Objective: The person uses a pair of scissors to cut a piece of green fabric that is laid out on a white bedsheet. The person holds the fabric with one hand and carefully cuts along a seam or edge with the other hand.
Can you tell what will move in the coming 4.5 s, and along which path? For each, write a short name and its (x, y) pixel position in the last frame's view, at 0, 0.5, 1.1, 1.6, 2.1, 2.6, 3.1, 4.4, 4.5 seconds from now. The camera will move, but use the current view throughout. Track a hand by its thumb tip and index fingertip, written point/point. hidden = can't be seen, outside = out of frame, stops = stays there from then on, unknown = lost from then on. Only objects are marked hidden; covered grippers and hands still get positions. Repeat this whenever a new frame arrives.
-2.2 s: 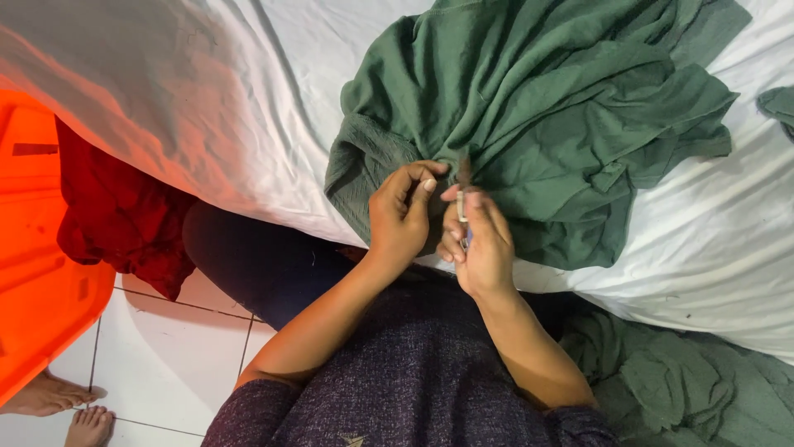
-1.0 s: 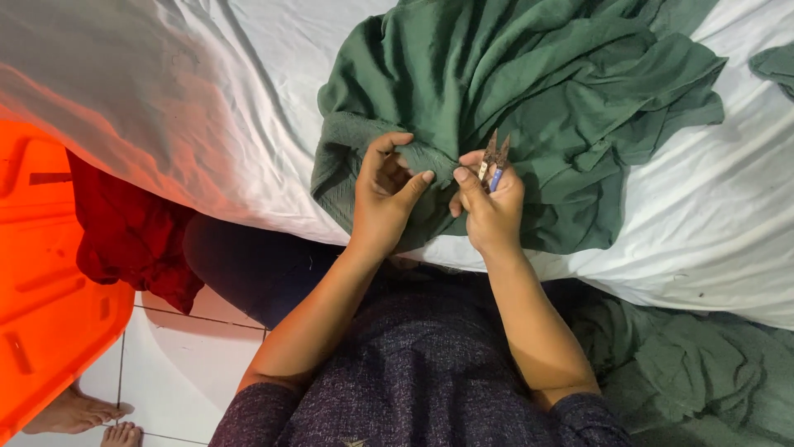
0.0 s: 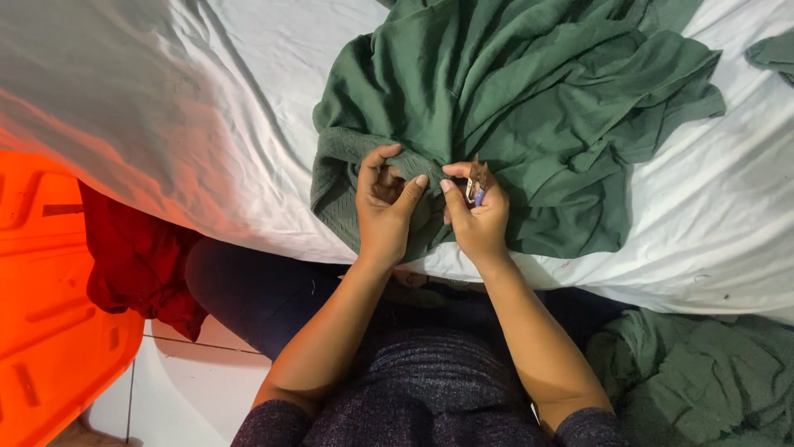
small thread snips: (476, 184) (482, 183) (482, 182) (468, 192) (472, 195) (468, 191) (465, 193) (461, 201) (487, 194)
right hand: (447, 179)/(444, 170) (448, 181)/(448, 172) (449, 179)/(449, 172) (445, 170)/(448, 170) (442, 183)/(459, 172) (437, 178)/(446, 173) (432, 178)/(443, 172) (444, 180)/(446, 184) (468, 183)/(467, 189)

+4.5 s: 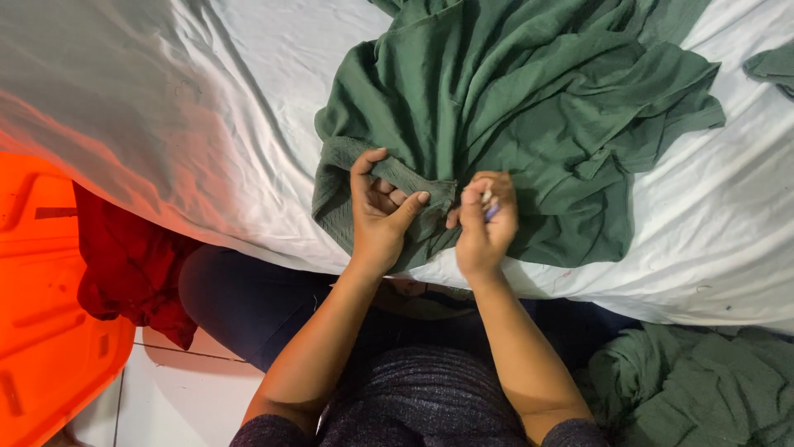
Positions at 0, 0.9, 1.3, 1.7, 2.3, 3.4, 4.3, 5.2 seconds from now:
small thread snips: (491, 200) (503, 198) (488, 207) (450, 198) (493, 171) (554, 294) (455, 239) (447, 217)
left hand: (423, 191)/(385, 154) (394, 180)/(364, 159) (404, 187)/(365, 160) (408, 190)/(370, 163) (413, 190)/(376, 161) (465, 217)/(463, 196) (431, 207)/(432, 210) (427, 210)/(431, 219)
right hand: (472, 189)/(471, 195) (473, 190)/(480, 189) (466, 195)/(467, 192) (420, 178)/(438, 172) (462, 164)/(456, 171) (519, 273)/(512, 278) (463, 233)/(438, 239) (455, 208)/(437, 222)

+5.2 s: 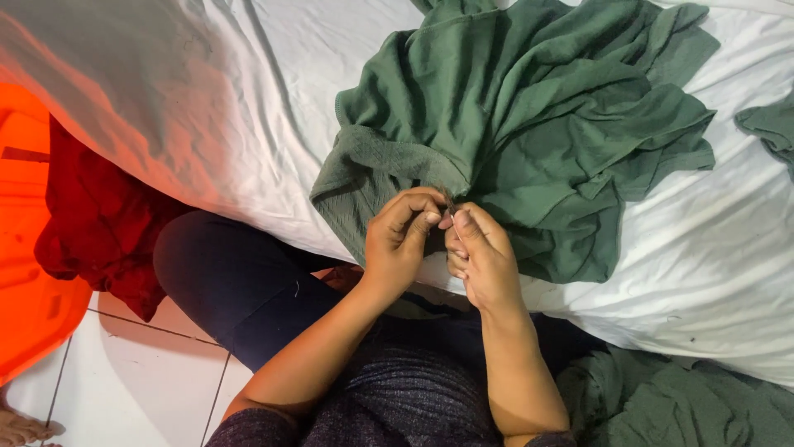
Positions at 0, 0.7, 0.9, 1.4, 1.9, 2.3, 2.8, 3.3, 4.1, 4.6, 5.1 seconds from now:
small thread snips: (452, 217) (579, 271) (564, 266) (463, 225) (486, 235) (485, 239) (469, 233) (483, 254) (478, 263) (493, 259) (492, 252)
green garment with ribbed collar: (515, 137) (523, 151) (523, 151) (525, 153) (526, 156) (526, 155) (530, 159) (532, 164) (528, 166) (537, 163) (535, 160)
left hand: (435, 206)/(439, 216) (486, 333)/(481, 335) (463, 345)/(453, 344) (446, 234)/(456, 209) (432, 223)/(433, 199) (434, 227)/(431, 208) (436, 234)/(434, 221) (457, 245)/(462, 239) (454, 245)/(456, 244) (448, 238)/(452, 237) (433, 224)/(435, 223)
right hand: (462, 209)/(440, 221) (548, 269)/(543, 260) (534, 259)/(533, 250) (455, 216)/(461, 224) (464, 227)/(468, 229) (466, 229)/(462, 245) (465, 225)/(466, 238) (471, 240)/(465, 247) (469, 250)/(466, 245) (494, 270)/(476, 238) (494, 260)/(470, 237)

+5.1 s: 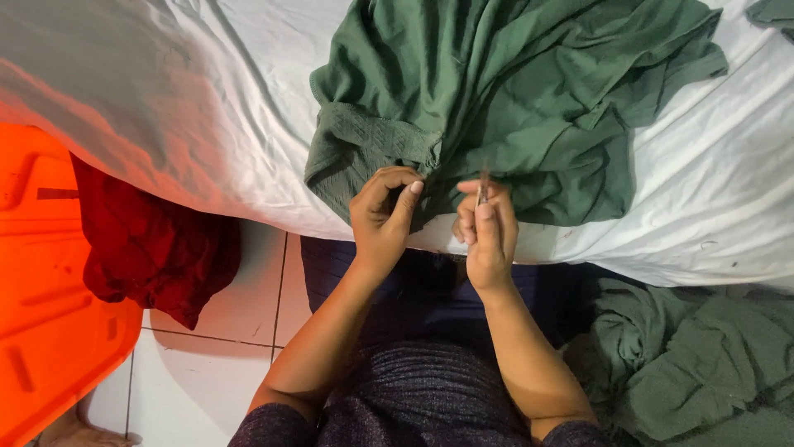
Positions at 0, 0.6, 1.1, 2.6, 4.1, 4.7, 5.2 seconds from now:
small thread snips: (483, 197) (440, 220) (427, 197) (466, 173) (497, 168) (466, 193) (435, 195)
left hand: (417, 179)/(419, 178) (417, 183)/(421, 186) (409, 183)/(418, 191) (419, 163)/(418, 148) (421, 169)/(421, 157) (420, 169)/(417, 154) (413, 168)/(419, 164)
right hand: (484, 204)/(460, 188) (449, 220)/(429, 232) (434, 199)/(419, 215) (439, 170)/(450, 166) (479, 163)/(468, 176) (448, 167)/(450, 170) (425, 174)/(426, 178)

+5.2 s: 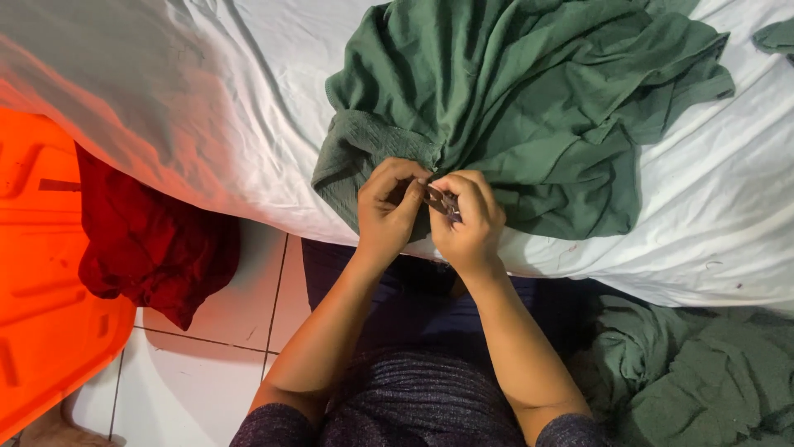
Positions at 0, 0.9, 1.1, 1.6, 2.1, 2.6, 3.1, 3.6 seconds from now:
small thread snips: (443, 202) (463, 187) (476, 180) (455, 189) (441, 204) (436, 190) (530, 184) (474, 175)
left hand: (421, 175)/(428, 171) (427, 162)/(427, 165) (419, 163)/(424, 169) (413, 163)/(419, 171) (414, 160)/(421, 173) (416, 163)/(422, 178) (454, 271)/(434, 273) (432, 159)/(435, 158)
right hand: (433, 182)/(434, 185) (443, 176)/(445, 171) (452, 181)/(451, 176) (466, 185)/(436, 193) (451, 196)/(427, 209) (449, 177)/(424, 196) (524, 185)/(504, 183) (451, 168)/(457, 163)

